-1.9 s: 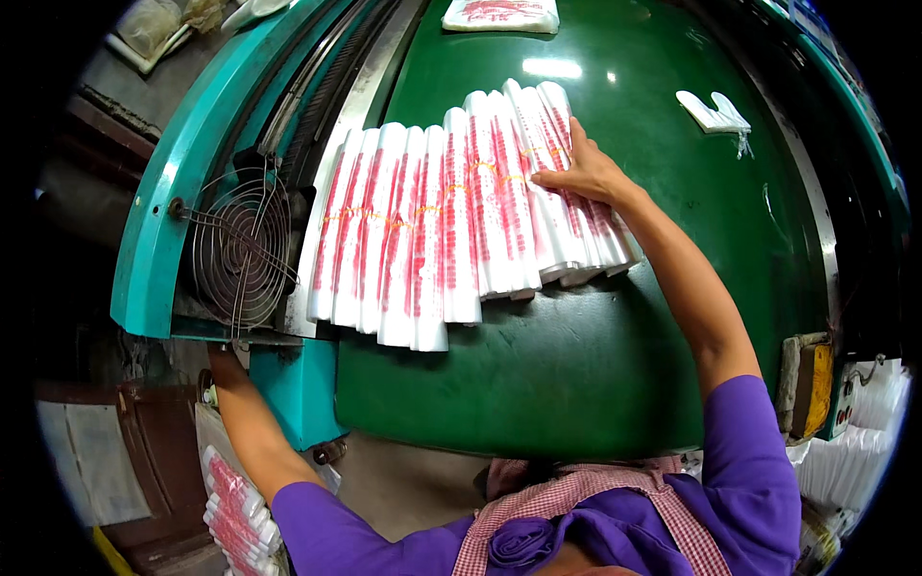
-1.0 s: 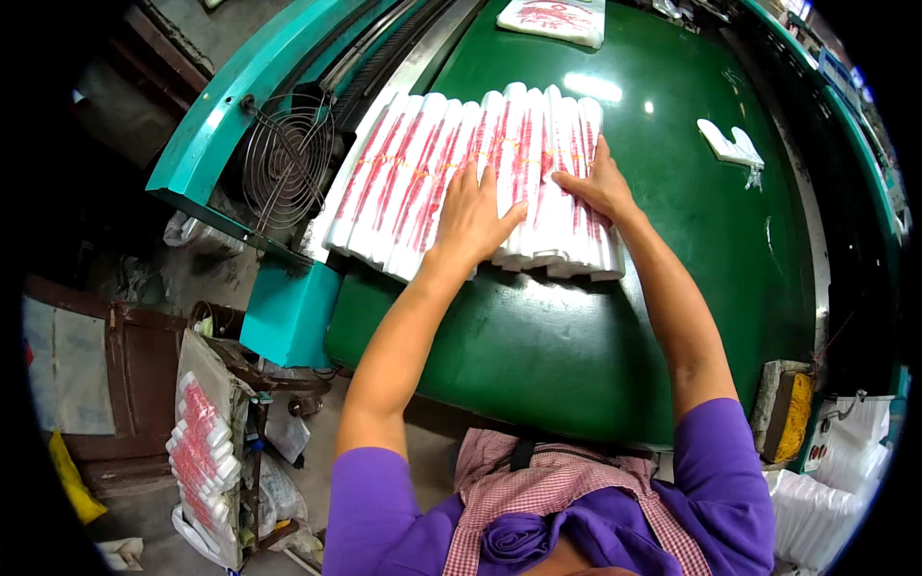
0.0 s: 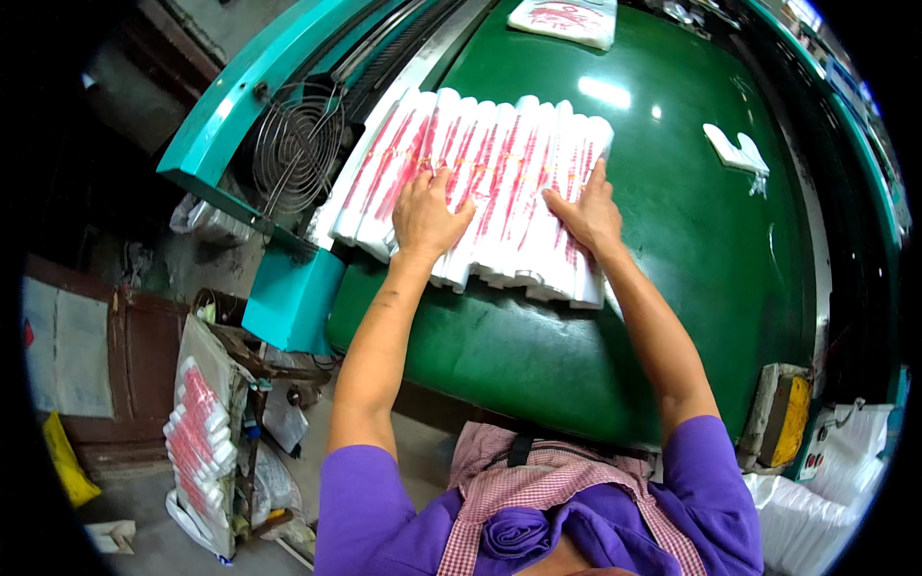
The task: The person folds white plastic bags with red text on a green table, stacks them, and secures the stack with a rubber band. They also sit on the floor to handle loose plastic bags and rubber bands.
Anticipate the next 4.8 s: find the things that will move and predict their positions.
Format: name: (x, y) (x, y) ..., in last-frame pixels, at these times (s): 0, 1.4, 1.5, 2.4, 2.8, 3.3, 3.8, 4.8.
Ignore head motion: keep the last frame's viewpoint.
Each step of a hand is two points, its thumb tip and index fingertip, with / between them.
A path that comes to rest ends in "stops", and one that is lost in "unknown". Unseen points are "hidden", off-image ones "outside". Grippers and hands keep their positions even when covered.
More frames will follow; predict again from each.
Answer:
row of rolled red-printed bag bundles: (478, 190) (493, 142) (490, 140) (495, 146) (509, 150) stops
stack of white bags with red print: (563, 19) (563, 19) (520, 7) (731, 259) hidden (760, 465) (705, 370) (756, 403)
left hand: (471, 202)/(441, 171) (575, 271)/(586, 259) (578, 270)/(587, 256) (547, 242)/(557, 222) (592, 380)/(592, 320) (552, 348)/(546, 313) (535, 384)/(568, 385) (632, 339)/(630, 338)
right hand: (546, 197)/(605, 164) (553, 78)/(559, 66) (538, 67)/(548, 52) (648, 338)/(663, 321) (815, 313)/(782, 318) (680, 374)/(691, 347) (682, 456)/(689, 435) (666, 380)/(678, 347)

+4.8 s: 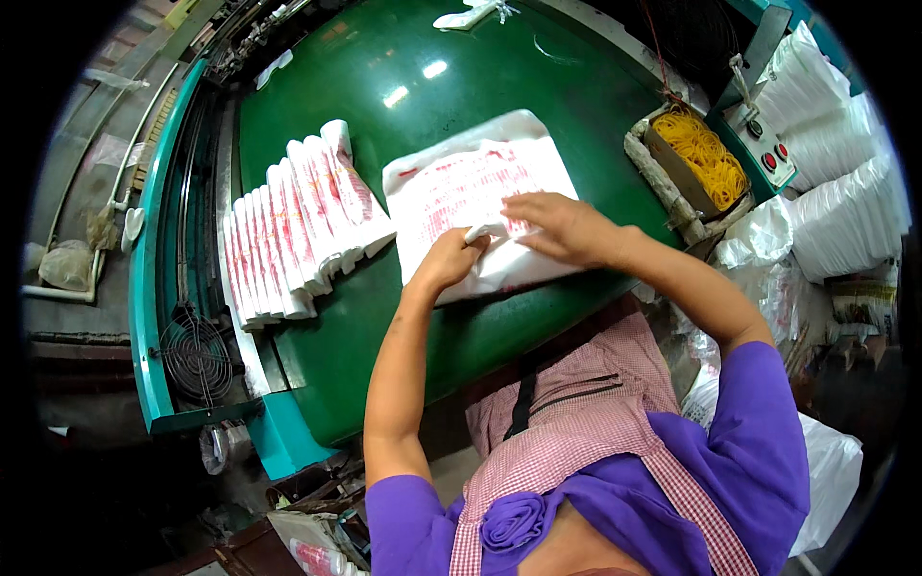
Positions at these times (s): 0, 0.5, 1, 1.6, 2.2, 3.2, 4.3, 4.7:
stack of white bags with red print: (478, 202) (493, 203) (511, 286) (519, 272) (521, 317) (499, 298) (471, 214) (366, 177)
left hand: (484, 244)/(489, 244) (479, 272)/(490, 250) (465, 332)/(476, 311) (475, 322)/(490, 290) (448, 339)/(441, 321) (470, 314)/(461, 283) (403, 260)/(390, 230) (256, 241)/(234, 251)
right hand: (521, 247)/(507, 215) (541, 298)/(528, 260) (573, 299)/(537, 283) (579, 280)/(542, 267) (540, 298)/(550, 283) (661, 113)/(666, 117) (475, 214)/(476, 179) (335, 187)/(366, 129)

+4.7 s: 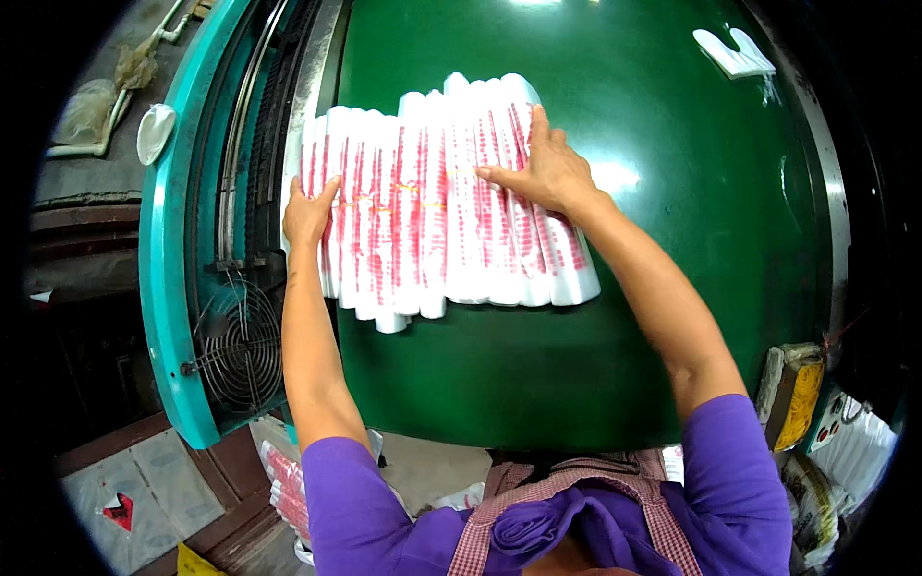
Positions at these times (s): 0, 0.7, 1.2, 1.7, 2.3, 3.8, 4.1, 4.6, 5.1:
row of rolled red-printed bag bundles: (425, 202) (466, 278) (469, 280) (470, 271) (461, 246) (562, 494) (590, 507) (588, 515) (558, 509)
stack of white bags with red print: (540, 202) (582, 273) (576, 278) (569, 283) (566, 266) hidden hidden hidden hidden
white woven sack with green print: outside outside outside outside outside outside outside (641, 476) (633, 481)
left hand: (338, 182)/(300, 179) (390, 301)/(364, 262) (407, 300)/(349, 243) (410, 269)/(382, 227) (367, 201)/(371, 145) (591, 461)/(624, 432) (617, 497)/(642, 463) (607, 472)/(617, 456) (522, 453)/(534, 449)
right hand: (484, 179)/(544, 110) (553, 284)/(621, 212) (557, 299)/(615, 219) (538, 273)/(603, 217) (515, 271)/(613, 232) (556, 530)/(576, 545) (584, 547)/(575, 540) (634, 467)/(646, 463) (602, 473)/(620, 473)

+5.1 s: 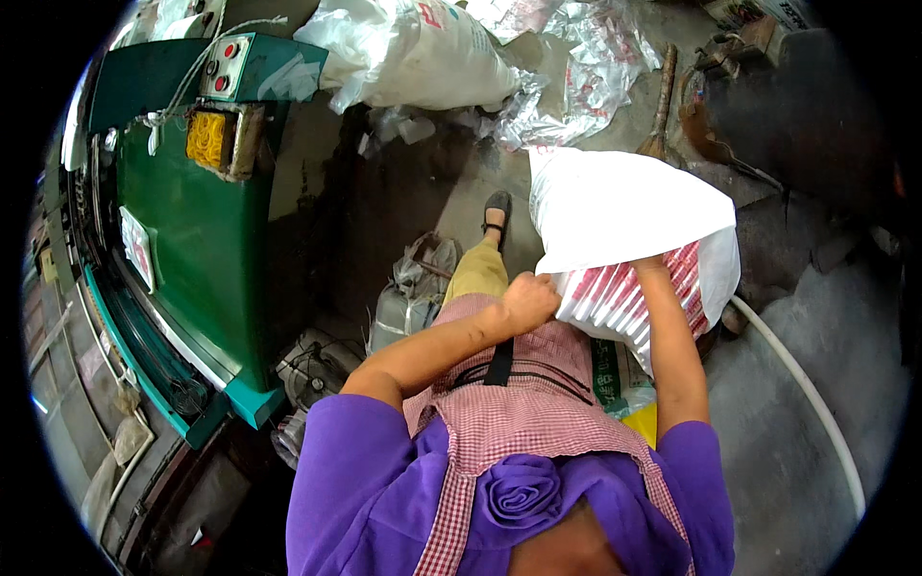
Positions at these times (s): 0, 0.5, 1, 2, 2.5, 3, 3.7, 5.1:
row of rolled red-printed bag bundles: (627, 300) (666, 301) (670, 289) (670, 289) (670, 289) hidden hidden hidden
white woven sack with green print: (631, 219) (632, 228) (620, 205) (609, 234) (633, 230) (692, 218) hidden hidden
left hand: (544, 312)/(545, 299) (555, 340)/(557, 337) (643, 380)/(657, 383) (637, 359)/(645, 357) (407, 224)/(418, 206) (393, 131)/(399, 121) (525, 5)/(523, 5) outside
right hand: (610, 243)/(621, 225) (557, 276)/(562, 247) (687, 342)/(695, 333) (721, 351)/(712, 351) (705, 241)/(742, 233) (679, 109)/(690, 98) outside outside

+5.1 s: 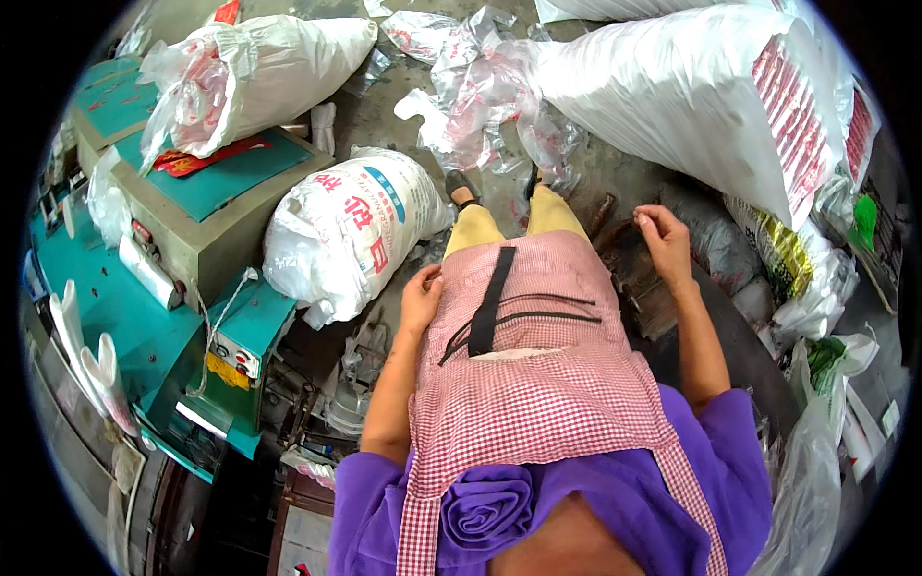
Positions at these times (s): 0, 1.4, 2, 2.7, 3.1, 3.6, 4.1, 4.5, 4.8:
crumpled clear bags with red print: (497, 108) (497, 108) (509, 102) (530, 146) (531, 144) (536, 143) (549, 148) (561, 111) (536, 75)
translucent bag with red lettering: (425, 36) (425, 36) (425, 36) (409, 37) (450, 78) hidden hidden hidden hidden
thin white bag with handles: outside outside outside outside outside (397, 17) (442, 63) hidden hidden
left hand: (440, 280)/(438, 267) (441, 154)/(422, 165) (471, 120)/(469, 146) (494, 121)/(485, 106) (486, 120)/(477, 112) (471, 112)/(471, 104) (488, 123)/(482, 112) (508, 108)/(498, 95) (491, 80)/(479, 71)
right hand: (642, 217)/(638, 212) (532, 85)/(520, 40) (461, 52)/(451, 26) (435, 69)/(412, 52) (446, 67)/(443, 68) (458, 25)/(452, 24) (515, 98)/(500, 76) (535, 108)/(528, 93) (507, 78)/(500, 72)

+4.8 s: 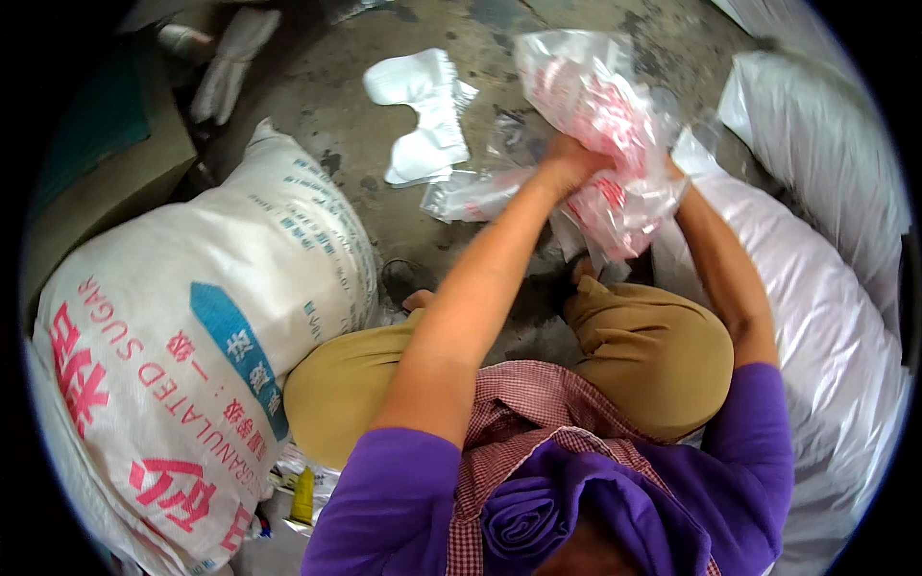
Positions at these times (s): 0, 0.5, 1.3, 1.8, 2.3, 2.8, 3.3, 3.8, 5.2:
crumpled clear bags with red print: (605, 144) (489, 54) (588, 51) (229, 110) (546, 227) (556, 262) (542, 263) (549, 273) (448, 61)
stack of white plastic handle cutouts: (422, 112) (422, 112) (422, 112) (418, 120) (372, 18) (525, 183) (588, 108) (646, 121) (592, 6)
narrow folded clear bag with red print: (475, 196) (475, 196) (475, 196) (475, 196) (475, 196) (475, 196) (475, 196) (475, 196) (349, 161)
left hand: (621, 160)/(602, 121) (452, 8)/outside (536, 57)/(512, 30) (294, 88)/(280, 67) (559, 227)/(566, 198) (573, 262)/(586, 245) (542, 279)/(542, 248) (543, 288)/(546, 258) (464, 99)/(450, 67)
right hand: (622, 159)/(615, 138) (590, 221)/(574, 160) (670, 39)/(686, 21) (460, 147)/(435, 122) (398, 17)/(389, 1) (550, 174)/(536, 164) (599, 123)/(609, 100) (657, 120)/(661, 111) (604, 40)/(595, 20)

